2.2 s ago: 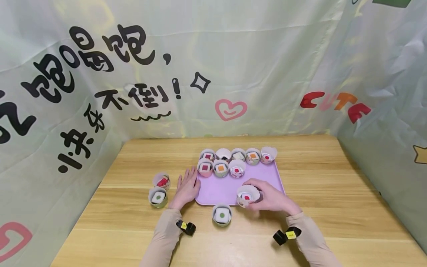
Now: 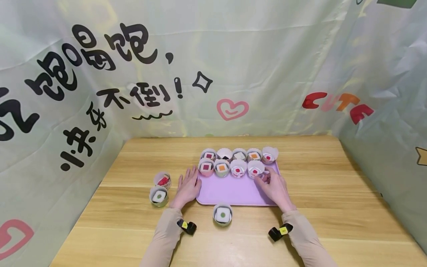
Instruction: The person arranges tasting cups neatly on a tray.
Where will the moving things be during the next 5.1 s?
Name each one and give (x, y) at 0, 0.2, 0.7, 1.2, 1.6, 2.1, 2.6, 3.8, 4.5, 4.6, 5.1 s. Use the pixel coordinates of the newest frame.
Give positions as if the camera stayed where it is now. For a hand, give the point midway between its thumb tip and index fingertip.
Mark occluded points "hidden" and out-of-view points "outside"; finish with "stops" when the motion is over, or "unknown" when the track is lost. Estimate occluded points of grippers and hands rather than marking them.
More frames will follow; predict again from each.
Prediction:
right hand: (262, 176) (263, 175) (264, 179) (262, 183) (258, 185) (241, 194) (230, 212) (226, 219) stops

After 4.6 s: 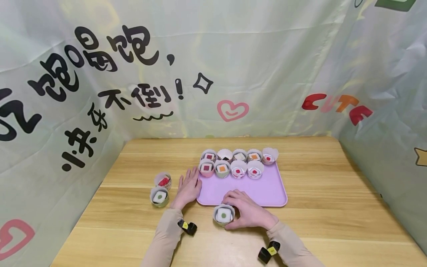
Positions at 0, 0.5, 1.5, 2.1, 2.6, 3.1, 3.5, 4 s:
paper cup with green-centered sushi: (223, 216) (225, 213) (246, 192) (261, 182) (267, 180) (273, 179) (272, 173) (271, 171)
right hand: (227, 221) (228, 219) (248, 194) (264, 184) (271, 182) (277, 180) stops

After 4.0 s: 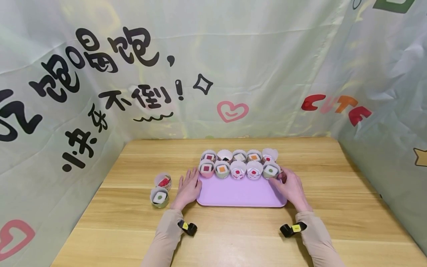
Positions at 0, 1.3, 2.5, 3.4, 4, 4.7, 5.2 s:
paper cup with red-topped sushi: (163, 182) (163, 182) (166, 177) (170, 175) (187, 177) (199, 179) (201, 180)
left hand: (202, 176) (201, 177) (174, 177) (178, 177) (195, 177) (208, 181) (209, 179)

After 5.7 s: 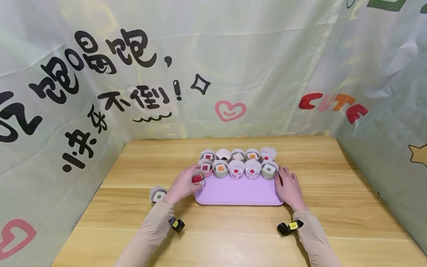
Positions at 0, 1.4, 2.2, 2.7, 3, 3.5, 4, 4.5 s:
left hand: (205, 177) (208, 179) (210, 181) (195, 182) (184, 190) (176, 197) (168, 203) (168, 202)

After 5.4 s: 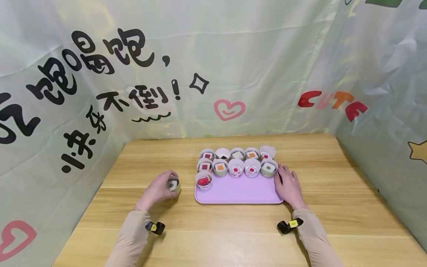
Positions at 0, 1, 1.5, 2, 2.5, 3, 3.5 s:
paper cup with green-centered sushi: (173, 186) (183, 186) (189, 185) (192, 186) (209, 186) (223, 183) hidden
left hand: (180, 187) (192, 187) (197, 187) (202, 187) (219, 188) (231, 184) unknown

